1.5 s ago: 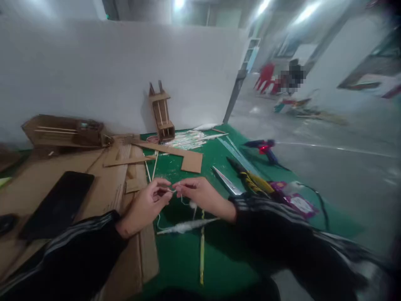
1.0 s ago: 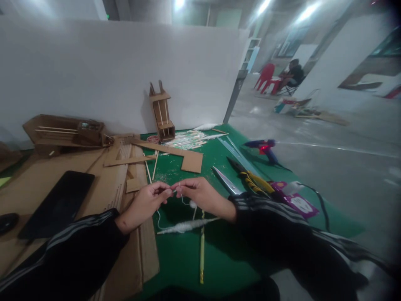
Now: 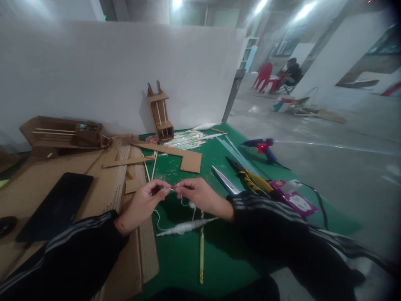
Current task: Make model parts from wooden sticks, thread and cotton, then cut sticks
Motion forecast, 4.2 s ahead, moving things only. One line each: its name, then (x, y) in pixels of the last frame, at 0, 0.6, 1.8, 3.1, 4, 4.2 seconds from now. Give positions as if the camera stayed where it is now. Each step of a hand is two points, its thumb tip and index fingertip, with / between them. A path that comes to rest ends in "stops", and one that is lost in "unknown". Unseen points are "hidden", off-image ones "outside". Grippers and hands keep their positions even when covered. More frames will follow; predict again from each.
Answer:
white thread strand: (172, 190) (174, 194) (175, 197) stops
left hand: (169, 188)/(169, 187) (172, 194)/(171, 192) (172, 197)/(174, 196) (172, 198)/(167, 199) (171, 200)/(173, 198) (171, 198)/(171, 196)
right hand: (176, 188)/(177, 198) (174, 190)/(175, 195) (177, 197)/(178, 203) (178, 196)/(176, 198) (179, 202)/(177, 203) (180, 199)/(177, 200)

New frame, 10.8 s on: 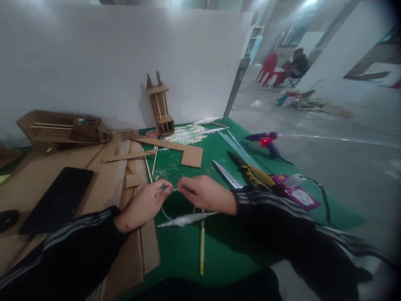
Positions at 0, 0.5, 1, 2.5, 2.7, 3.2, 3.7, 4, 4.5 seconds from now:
left hand: (172, 188)/(173, 191) (171, 191)/(174, 189) (173, 191)/(172, 198) (171, 193)/(170, 197) (171, 193)/(170, 197) (169, 193)/(169, 198) (168, 194)/(168, 199) (167, 193)/(168, 199) (163, 183)/(156, 197)

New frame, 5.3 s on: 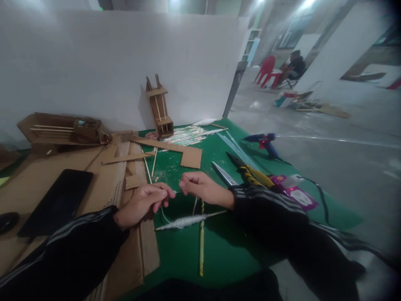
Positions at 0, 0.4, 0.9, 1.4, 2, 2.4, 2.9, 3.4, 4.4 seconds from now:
left hand: (166, 190)/(155, 211) (171, 190)/(163, 206) (172, 191)/(163, 207) (171, 191)/(162, 207) (170, 193)/(162, 207) (170, 193)/(162, 207) (170, 193)/(160, 207) (166, 192)/(164, 209) (171, 198)/(175, 196)
right hand: (178, 183)/(190, 192) (176, 188)/(190, 193) (177, 188)/(190, 194) (178, 187)/(191, 193) (178, 188)/(192, 194) (179, 188)/(192, 194) (179, 188)/(192, 194) (178, 193)/(189, 194) (179, 201)/(176, 200)

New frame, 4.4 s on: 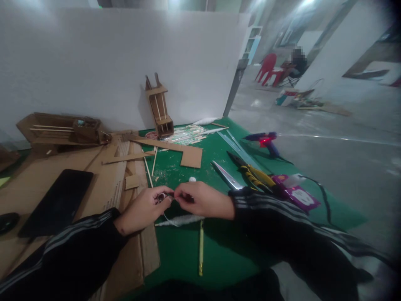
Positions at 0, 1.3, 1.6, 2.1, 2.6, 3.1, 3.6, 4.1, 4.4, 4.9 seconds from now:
white thread strand: (170, 196) (173, 198) (174, 200) (174, 200) (174, 198) (172, 207) (172, 200) (183, 191) (191, 180) (172, 214)
small white thread spool: (192, 180) (192, 180) (192, 180) (192, 180) (192, 180) (191, 181) (207, 152) (199, 167) (197, 169) (190, 191)
left hand: (171, 198)/(175, 197) (173, 196)/(172, 201) (172, 200)/(171, 205) (168, 203)/(167, 207) (165, 197)/(166, 202) (157, 194)/(153, 206) (151, 178)/(153, 187) (182, 191)/(182, 168) (190, 176)/(192, 191) (185, 187)/(183, 192)
right hand: (179, 201)/(176, 200) (179, 198)/(179, 200) (179, 200)/(181, 202) (181, 200)/(182, 203) (183, 189)/(176, 182) (193, 181)/(188, 175) (206, 155)/(206, 150) (201, 172)/(193, 163) (198, 176)/(192, 166) (191, 195)/(183, 191)

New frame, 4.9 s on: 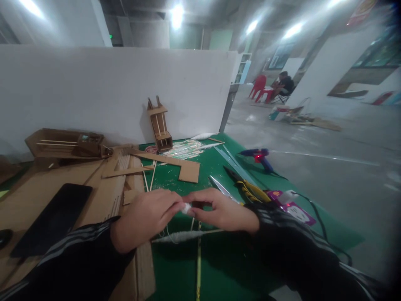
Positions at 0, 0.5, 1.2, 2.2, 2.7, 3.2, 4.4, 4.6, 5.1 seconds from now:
small white thread spool: (186, 207) (190, 205) (185, 199) (194, 219) (190, 201) (186, 206) stops
left hand: (182, 204)/(180, 208) (186, 201)/(193, 200) (185, 195)/(189, 196) (192, 226)/(194, 213) (179, 215)/(192, 191) (180, 212)/(194, 195) (182, 214)/(195, 194) stops
right hand: (188, 212)/(179, 207) (195, 207)/(193, 194) (192, 201)/(188, 194) (233, 253)/(222, 230) (194, 203)/(185, 199) (191, 202)/(185, 217) (192, 208)/(185, 212) (195, 203)/(185, 216) (192, 206)/(185, 214)

